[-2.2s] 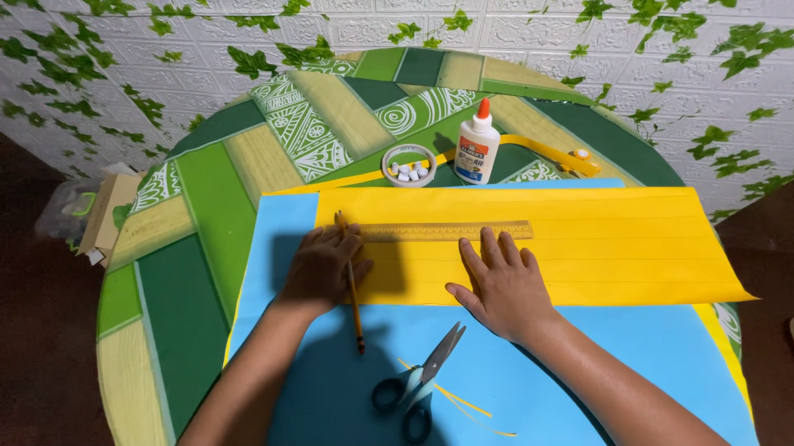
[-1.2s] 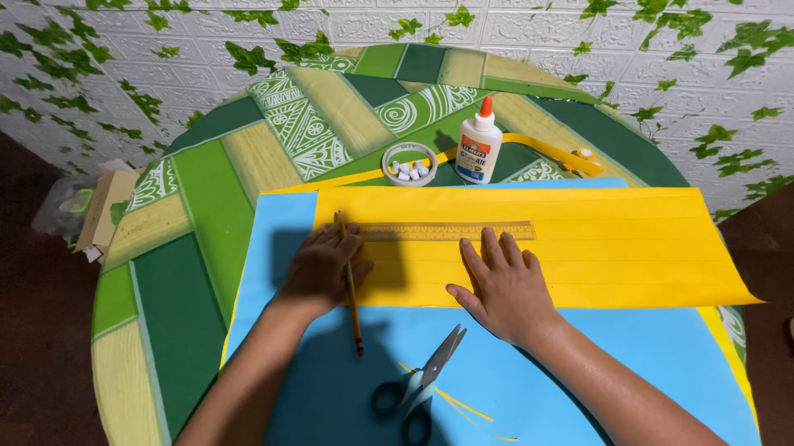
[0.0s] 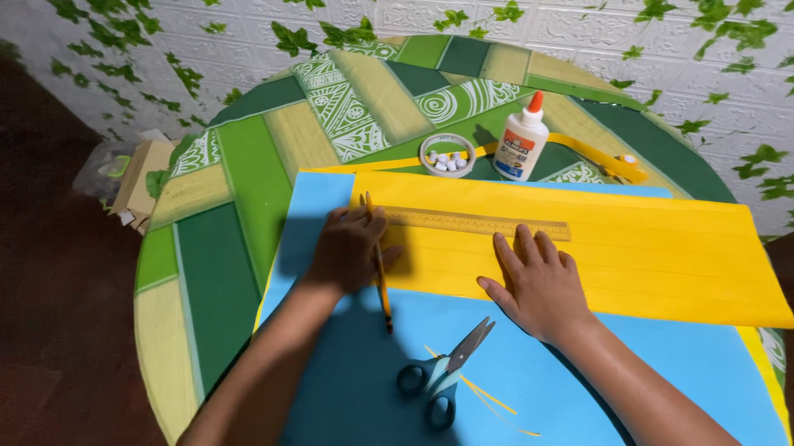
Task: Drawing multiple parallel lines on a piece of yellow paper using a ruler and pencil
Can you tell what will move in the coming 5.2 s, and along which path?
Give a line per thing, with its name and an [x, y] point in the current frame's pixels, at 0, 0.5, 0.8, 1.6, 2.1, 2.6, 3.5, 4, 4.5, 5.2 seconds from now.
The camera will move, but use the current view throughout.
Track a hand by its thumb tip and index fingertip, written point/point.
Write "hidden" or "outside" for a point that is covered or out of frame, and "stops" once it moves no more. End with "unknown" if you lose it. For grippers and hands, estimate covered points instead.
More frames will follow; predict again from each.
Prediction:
yellow pencil: [380, 265] [380, 264] [380, 265] [377, 264] [379, 265] [347, 247] [348, 247] [333, 192] [533, 171] [546, 178]
left hand: [398, 250]/[384, 213] [400, 247]/[385, 221] [400, 249]/[385, 223] [401, 249]/[384, 225] [401, 248]/[384, 220] [375, 244]/[363, 215] [373, 238]/[361, 218] [376, 168]/[384, 167] [561, 195]/[554, 197] [569, 204]/[562, 202]
right hand: [484, 276]/[496, 239] [484, 277]/[497, 238] [485, 277]/[497, 239] [483, 276]/[495, 239] [483, 277]/[496, 240] [486, 276]/[502, 235] [432, 260]/[468, 235] [430, 268]/[459, 226] [443, 265]/[476, 252] [471, 265]/[483, 269]

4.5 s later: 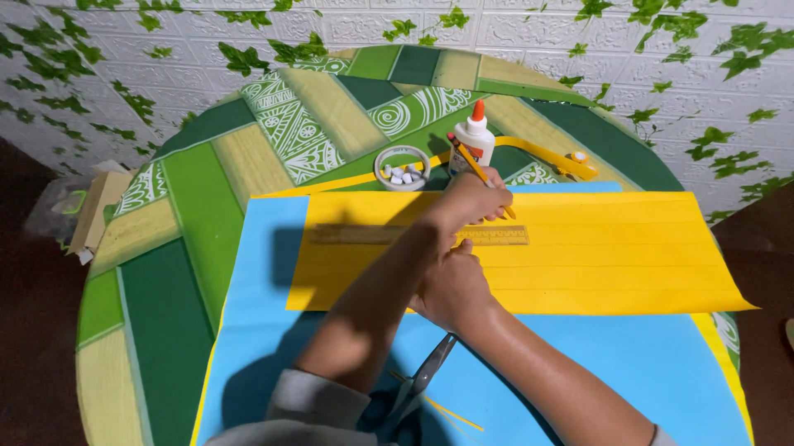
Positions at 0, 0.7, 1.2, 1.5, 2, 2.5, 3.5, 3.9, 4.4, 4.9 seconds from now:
yellow pencil: [481, 176] [496, 181] [468, 176] [413, 177] [315, 178] [307, 179] [307, 244] [327, 261] stops
left hand: [509, 198]/[505, 200] [520, 205]/[514, 204] [478, 209]/[472, 208] [423, 206]/[419, 207] [334, 207]/[330, 207] [319, 209]/[315, 208] [319, 210]/[320, 220] [345, 246]/[337, 227] stops
right hand: [401, 279]/[434, 262] [429, 276]/[441, 279] [383, 287]/[426, 254] [380, 291]/[419, 241] [379, 296]/[415, 243] [379, 296]/[415, 243] [386, 289]/[414, 241] [395, 270]/[420, 230] [489, 263]/[498, 233] [494, 269]/[505, 227]

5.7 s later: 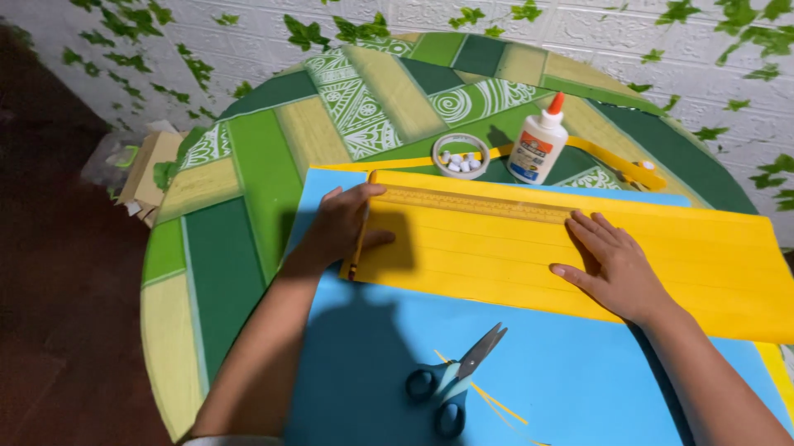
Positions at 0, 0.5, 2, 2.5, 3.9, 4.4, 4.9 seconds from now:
yellow pencil: [362, 227] [364, 226] [364, 228] [378, 235] [454, 174] [563, 170] [564, 168]
left hand: [393, 239]/[381, 192] [393, 238]/[383, 192] [395, 239]/[381, 198] [409, 240]/[385, 216] [486, 180]/[477, 182] [585, 188]/[575, 188] [584, 182]/[577, 188]
right hand: [557, 270]/[567, 219] [558, 269]/[568, 218] [556, 268]/[566, 219] [552, 261]/[554, 220] [468, 255]/[492, 211] [480, 260]/[527, 235] [493, 258]/[535, 230]

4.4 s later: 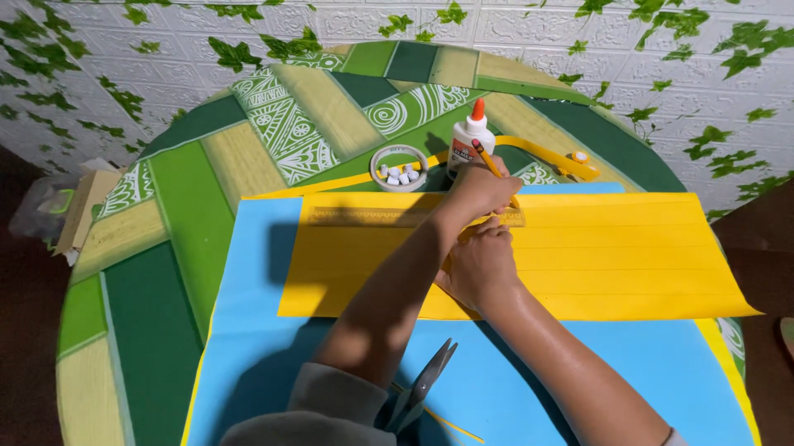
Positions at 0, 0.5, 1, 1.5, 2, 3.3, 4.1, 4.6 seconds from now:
yellow pencil: [495, 172] [495, 170] [465, 161] [393, 161] [335, 163] [307, 164] [362, 220] [351, 196]
clear plastic ruler: [416, 217] [416, 218] [417, 217] [418, 220] [413, 221] [414, 220] [421, 224] [380, 204]
left hand: [517, 188]/[509, 188] [515, 182]/[510, 188] [483, 182]/[475, 187] [409, 184]/[404, 188] [354, 184]/[347, 189] [316, 178]/[311, 185] [384, 235]/[386, 210] [353, 208]/[356, 206]
right hand: [429, 271]/[473, 239] [441, 268]/[479, 234] [412, 268]/[437, 220] [413, 270]/[434, 219] [412, 271]/[433, 221] [412, 270]/[433, 220] [429, 270]/[449, 221] [543, 249]/[550, 203]

